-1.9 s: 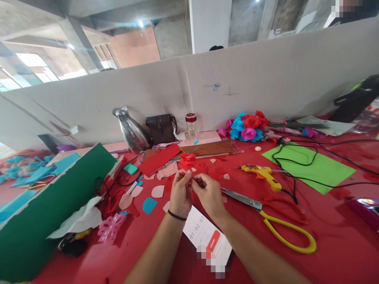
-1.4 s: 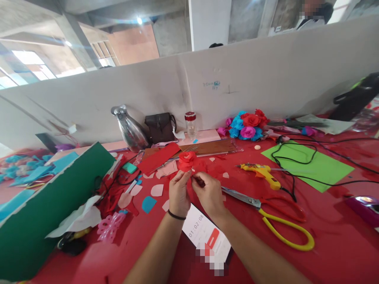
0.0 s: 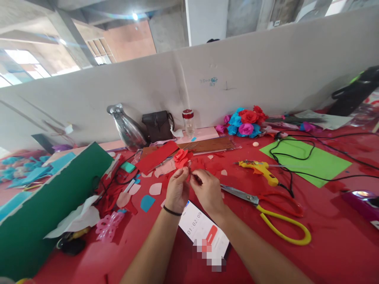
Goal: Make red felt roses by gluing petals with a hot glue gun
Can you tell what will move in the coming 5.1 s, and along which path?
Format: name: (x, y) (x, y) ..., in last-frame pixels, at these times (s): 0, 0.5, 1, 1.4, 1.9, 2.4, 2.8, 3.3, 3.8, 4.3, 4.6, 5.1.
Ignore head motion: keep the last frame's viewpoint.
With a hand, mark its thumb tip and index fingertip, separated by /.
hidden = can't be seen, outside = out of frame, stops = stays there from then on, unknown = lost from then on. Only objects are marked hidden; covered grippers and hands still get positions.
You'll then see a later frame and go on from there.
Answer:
red felt rose on a thin stem: (182, 159) (180, 163) (183, 159) (181, 162) (187, 157) (184, 154) (184, 153) (180, 153) (194, 155) (180, 157) (183, 156) (194, 158)
yellow hot glue gun: (260, 168) (260, 168) (260, 168) (260, 168) (260, 168) (257, 169) (254, 167) (238, 159) (220, 171) (235, 163) (222, 170) (214, 175)
left hand: (190, 169)/(187, 170) (191, 171)/(186, 172) (191, 169)/(187, 171) (191, 171)/(186, 173) (192, 169)/(190, 166) (188, 168)/(184, 167) (185, 168)/(186, 167) (184, 167)/(182, 164) (186, 169)/(187, 167) (185, 168)/(181, 170) (188, 170)/(182, 167) (196, 170)/(192, 169)
right hand: (193, 176)/(190, 179) (192, 178)/(188, 179) (194, 175)/(189, 177) (192, 177)/(188, 178) (194, 174)/(190, 174) (264, 171)/(268, 177) (255, 169)/(262, 174) (230, 162)/(232, 168) (216, 178)/(217, 177) (224, 166)/(222, 171) (214, 175)/(214, 178) (208, 184)/(213, 183)

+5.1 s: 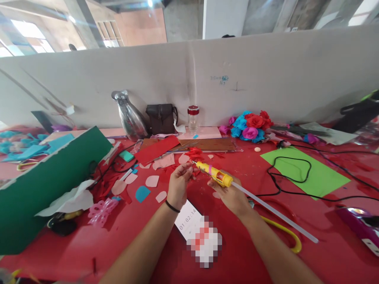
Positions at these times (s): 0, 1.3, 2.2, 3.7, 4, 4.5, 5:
yellow hot glue gun: (216, 174) (215, 176) (214, 177) (264, 169) stops
left hand: (195, 168)/(192, 166) (196, 168)/(193, 166) (196, 168)/(192, 166) (205, 166)/(201, 166) (202, 167)/(199, 166) (200, 167)/(196, 166) (198, 166)/(196, 164)
right hand: (207, 182)/(211, 182) (207, 181)/(211, 182) (206, 182)/(211, 184) (202, 174)/(200, 174) (200, 174)/(199, 176) (199, 175)/(197, 178) (198, 177)/(195, 179)

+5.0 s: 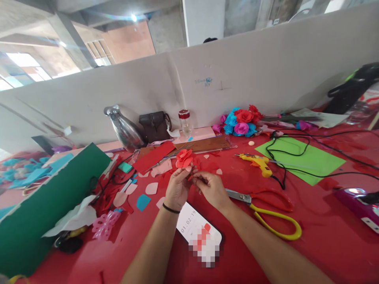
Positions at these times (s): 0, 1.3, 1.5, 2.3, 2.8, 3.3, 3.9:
red felt rose on a thin stem: (185, 159) (185, 159) (185, 159) (190, 155) (187, 158) (198, 161) (189, 162)
right hand: (193, 179)/(191, 181) (193, 179)/(192, 183) (193, 179)/(191, 183) (195, 177)/(192, 179) (194, 179)/(191, 182) (198, 175)/(199, 163) (221, 161)/(222, 158)

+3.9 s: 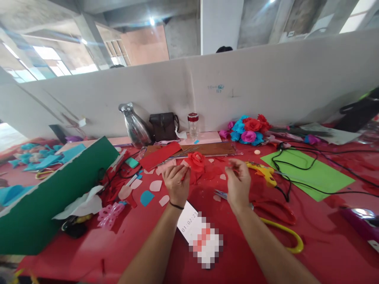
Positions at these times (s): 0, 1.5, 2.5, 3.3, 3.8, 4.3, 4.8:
red felt rose on a thin stem: (196, 163) (191, 157) (203, 164) (199, 163) (200, 165) (190, 160) (178, 156)
left hand: (190, 169)/(189, 170) (192, 168)/(190, 168) (199, 172)/(201, 171) (202, 173)/(202, 174) (203, 177)/(201, 177) (195, 172)/(189, 174) (183, 167)/(181, 169)
right hand: (227, 166)/(228, 163) (214, 170)/(220, 175) (208, 172)/(210, 177) (200, 178)/(200, 179) (199, 179)/(200, 181) (200, 179)/(203, 179) (200, 181)/(206, 187)

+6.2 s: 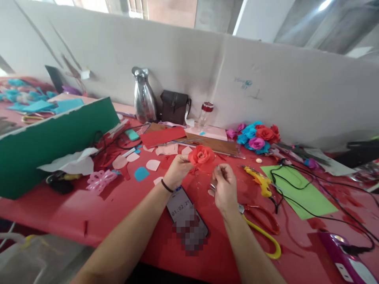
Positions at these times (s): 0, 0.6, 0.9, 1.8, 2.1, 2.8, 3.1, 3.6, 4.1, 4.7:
red felt rose on a thin stem: (202, 158) (214, 153) (216, 152) (217, 150) (211, 151) (222, 149) (215, 150) (212, 151) (201, 156) (192, 151)
left hand: (205, 164)/(200, 167) (212, 169)/(210, 165) (210, 166)/(208, 164) (194, 155)/(192, 151) (209, 162)/(207, 165) (178, 147)/(173, 140) (211, 167)/(212, 166) (201, 157)/(199, 165) (207, 164)/(204, 167) (198, 156)/(193, 161)
right hand: (214, 167)/(215, 171) (208, 167)/(205, 165) (209, 167)/(208, 165) (213, 168)/(212, 165) (209, 171)/(209, 167) (216, 167)/(217, 164) (210, 169)/(209, 166) (211, 166)/(208, 164) (205, 171)/(201, 170) (219, 165)/(219, 168)

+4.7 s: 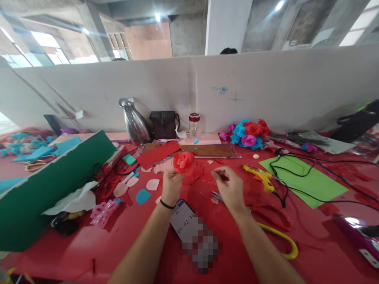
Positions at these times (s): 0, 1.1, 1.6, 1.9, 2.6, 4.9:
red felt rose on a thin stem: (184, 163) (193, 168) (178, 160) (180, 160) (199, 169) (247, 118)
left hand: (190, 167)/(187, 173) (202, 178)/(198, 176) (192, 168)/(186, 167) (191, 169)/(187, 168) (205, 176)/(202, 174) unknown
right hand: (212, 171)/(214, 174) (200, 178)/(196, 178) (203, 179)/(199, 178) (206, 179)/(203, 178) (206, 177)/(202, 174) (249, 110)/(253, 110)

